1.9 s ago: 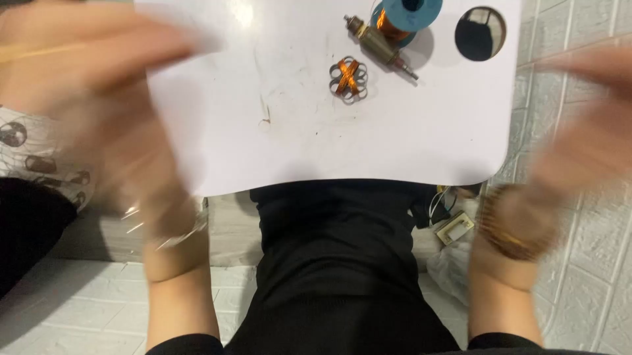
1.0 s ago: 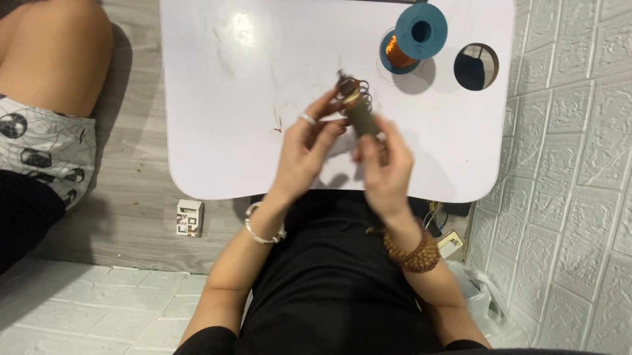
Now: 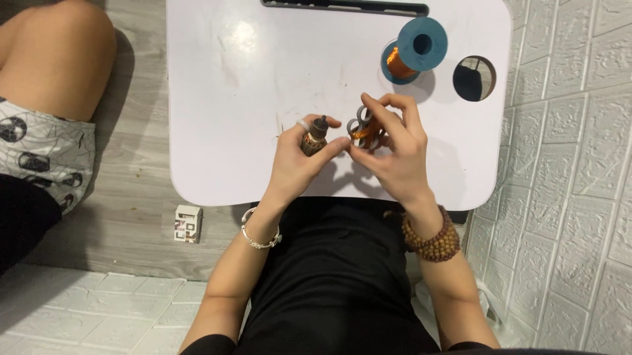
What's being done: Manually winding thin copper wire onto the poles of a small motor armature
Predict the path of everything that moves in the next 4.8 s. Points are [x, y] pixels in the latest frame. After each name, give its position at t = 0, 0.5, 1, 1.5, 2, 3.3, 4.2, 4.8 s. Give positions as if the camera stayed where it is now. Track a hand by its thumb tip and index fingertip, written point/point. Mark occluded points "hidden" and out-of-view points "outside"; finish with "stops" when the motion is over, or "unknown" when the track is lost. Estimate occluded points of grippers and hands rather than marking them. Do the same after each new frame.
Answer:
small cylindrical motor armature: [313, 141] [344, 157] [337, 162] [323, 149] [324, 149] [287, 301] [339, 163] [325, 159]
flower-shaped metal core wound with copper wire: [365, 129] [382, 151] [377, 155] [409, 149] [429, 166] hidden hidden [399, 177]
left hand: [350, 144]/[339, 129] [358, 167]/[358, 162] [355, 171]/[357, 170] [336, 159]/[337, 164] [348, 154]/[348, 153] [333, 277]/[341, 276] [365, 177]/[364, 148] [356, 149]/[358, 145]
right hand: [341, 138]/[364, 94] [353, 159]/[373, 120] [353, 172]/[366, 126] [406, 157]/[409, 129] [397, 164]/[417, 155] [570, 273]/[593, 285] [386, 159]/[389, 152] [367, 158]/[361, 159]

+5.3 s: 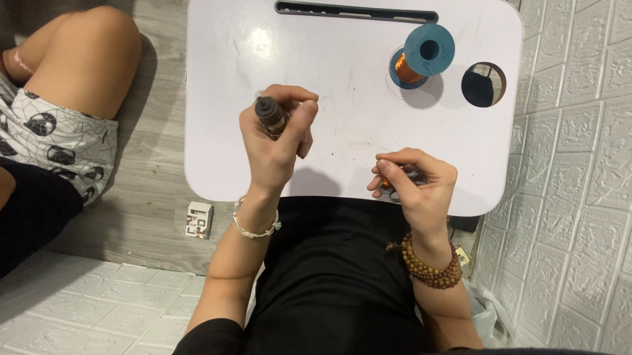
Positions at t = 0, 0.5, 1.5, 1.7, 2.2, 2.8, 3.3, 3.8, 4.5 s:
small cylindrical motor armature: [273, 119] [332, 155] [321, 131] [325, 134] [341, 144] [361, 154] [336, 145] [316, 131] [314, 131]
flower-shaped metal core wound with copper wire: [398, 178] [393, 179] [401, 157] [399, 165] [395, 171] [402, 175] [398, 170] [386, 153] [383, 170]
left hand: [316, 109]/[319, 100] [367, 154]/[369, 148] [346, 128]/[333, 107] [350, 136]/[344, 113] [365, 145]/[358, 136] [380, 160]/[372, 145] [356, 139]/[340, 131] [337, 120]/[320, 112] [333, 130]/[312, 119]
right hand: [383, 163]/[380, 160] [370, 161]/[370, 157] [382, 142]/[380, 141] [378, 150]/[377, 148] [373, 155]/[371, 149] [384, 152]/[379, 147] [383, 153]/[379, 149] [364, 158]/[373, 134] [357, 183]/[373, 147]

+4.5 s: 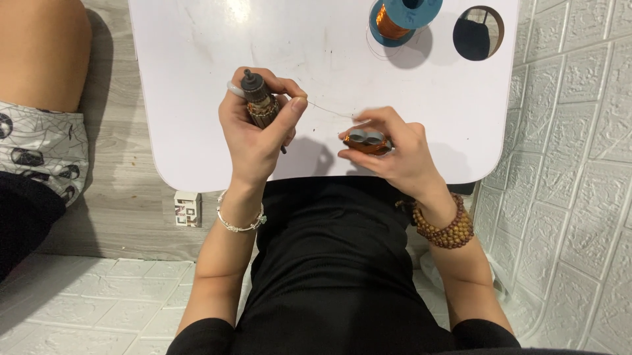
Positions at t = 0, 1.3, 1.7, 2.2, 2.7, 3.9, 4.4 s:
small cylindrical motor armature: [263, 109] [249, 88] [278, 60] stops
flower-shaped metal core wound with copper wire: [367, 142] [407, 97] [404, 103] [387, 104] [378, 111] [371, 139] [382, 148]
left hand: [304, 103]/[277, 91] [268, 90]/[254, 69] [283, 65]/[273, 46] [335, 103]/[336, 88] [356, 112]/[357, 105] [310, 78]/[310, 78] [283, 63]/[283, 65]
right hand: [341, 158]/[355, 117] [405, 88]/[403, 76] [410, 97]/[402, 82] [396, 100]/[391, 82] [374, 109]/[372, 91] [376, 137]/[366, 127] [389, 147]/[377, 136]

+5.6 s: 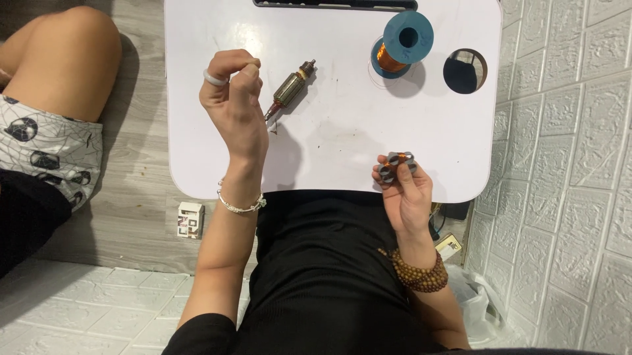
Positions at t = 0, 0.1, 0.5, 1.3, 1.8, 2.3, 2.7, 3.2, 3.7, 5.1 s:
flower-shaped metal core wound with copper wire: [396, 167] [403, 165] [396, 164] [380, 160] [376, 151] [370, 166] [378, 164] [397, 160] [410, 155] [413, 126]
left hand: [255, 72]/[256, 72] [257, 73]/[259, 68] [302, 106]/[299, 100] [331, 122]/[324, 122] [352, 156]/[354, 138] [348, 172]/[344, 166] [340, 157]/[336, 153] [307, 146]/[305, 148] [274, 141]/[273, 142] [323, 138]/[331, 149]
right hand: [404, 166]/[393, 155] [410, 166]/[400, 154] [398, 162]/[395, 154] [368, 156]/[368, 149] [362, 154]/[362, 142] [364, 173]/[358, 156] [365, 171]/[363, 153] [377, 165]/[379, 152] [395, 158]/[398, 145] [396, 127]/[404, 116]

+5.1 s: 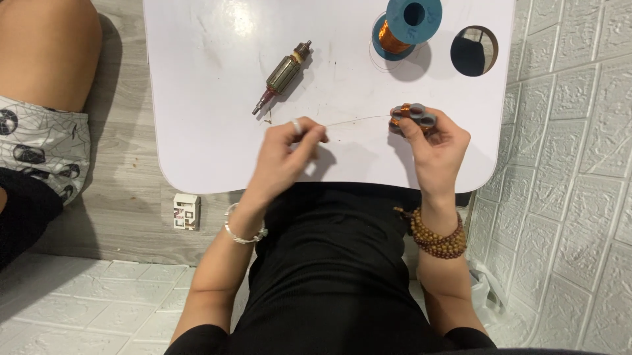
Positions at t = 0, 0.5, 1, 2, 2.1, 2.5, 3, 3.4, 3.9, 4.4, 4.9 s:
left hand: [320, 130]/[328, 140] [289, 122]/[293, 130] [319, 131]/[321, 133] [330, 130]/[331, 132] [330, 127]/[330, 129] [336, 119]/[341, 115] [304, 90]/[305, 88] [294, 82]/[289, 77] [369, 97]/[371, 83] [373, 91]/[377, 89] [360, 78]/[366, 72]
right hand: [395, 118]/[403, 106] [389, 108]/[412, 94] [330, 131]/[327, 128] [344, 131]/[339, 130] [344, 129]/[341, 128] [346, 119]/[342, 124] [366, 96]/[360, 84] [371, 98]/[365, 90] [372, 89]/[366, 88] [376, 99]/[366, 91] [369, 98]/[362, 96]

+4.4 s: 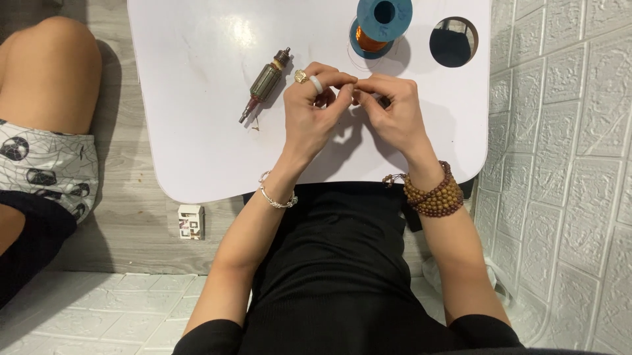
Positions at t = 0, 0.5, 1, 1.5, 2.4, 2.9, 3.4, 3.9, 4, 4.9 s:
left hand: [352, 89]/[356, 86] [337, 78]/[341, 71] [318, 60]/[322, 54] [302, 44]/[306, 38] [360, 91]/[365, 80] [348, 70]/[356, 62] [359, 70]/[368, 61] [372, 96]/[381, 88] [373, 99]/[382, 89] [376, 101]/[385, 96]
right hand: [358, 97]/[347, 90] [351, 96]/[345, 94] [351, 98]/[344, 97] [351, 98]/[344, 96] [360, 104]/[352, 105] [342, 109]/[337, 107] [349, 121]/[349, 88] [383, 89]/[386, 85] [384, 88]/[386, 88] [392, 88]/[386, 92]

